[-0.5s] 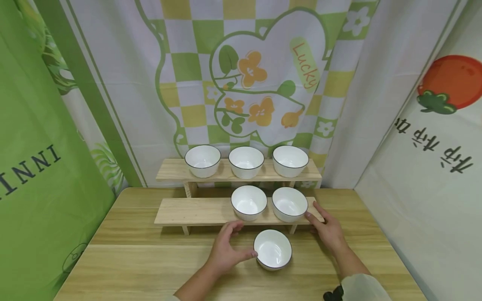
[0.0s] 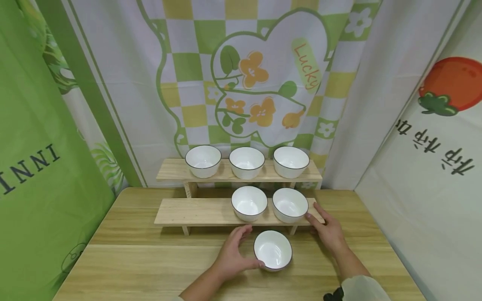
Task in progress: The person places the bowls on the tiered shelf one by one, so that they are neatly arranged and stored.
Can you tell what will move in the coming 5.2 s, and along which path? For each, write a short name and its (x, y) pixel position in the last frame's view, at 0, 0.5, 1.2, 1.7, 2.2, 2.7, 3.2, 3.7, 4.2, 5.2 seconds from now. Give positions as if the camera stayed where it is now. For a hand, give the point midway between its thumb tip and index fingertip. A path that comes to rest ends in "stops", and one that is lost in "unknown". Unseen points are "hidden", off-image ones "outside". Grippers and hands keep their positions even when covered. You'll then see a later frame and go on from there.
white bowl with dark rim: (273, 251) (273, 251) (273, 251) (273, 251) (274, 251) (272, 251) (270, 251) (262, 250) (253, 249) (236, 240)
left hand: (261, 242) (267, 245) (271, 246) (273, 247) (273, 248) (273, 248) (270, 248) (263, 247) (254, 246) (237, 238)

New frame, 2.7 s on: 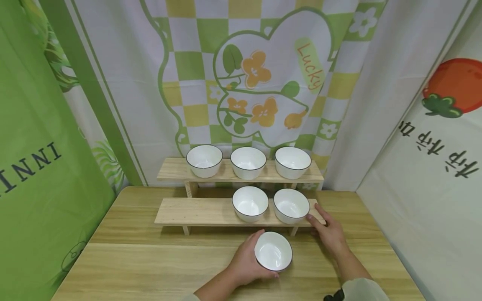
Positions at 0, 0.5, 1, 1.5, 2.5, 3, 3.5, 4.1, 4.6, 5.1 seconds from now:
white bowl with dark rim: (273, 252) (271, 252) (263, 251) (254, 250) (236, 240) (226, 234) (217, 227) (204, 217) (197, 207) (197, 203)
left hand: (273, 249) (271, 249) (264, 247) (255, 247) (238, 238) (229, 233) (218, 225) (207, 216) (200, 206) (199, 201)

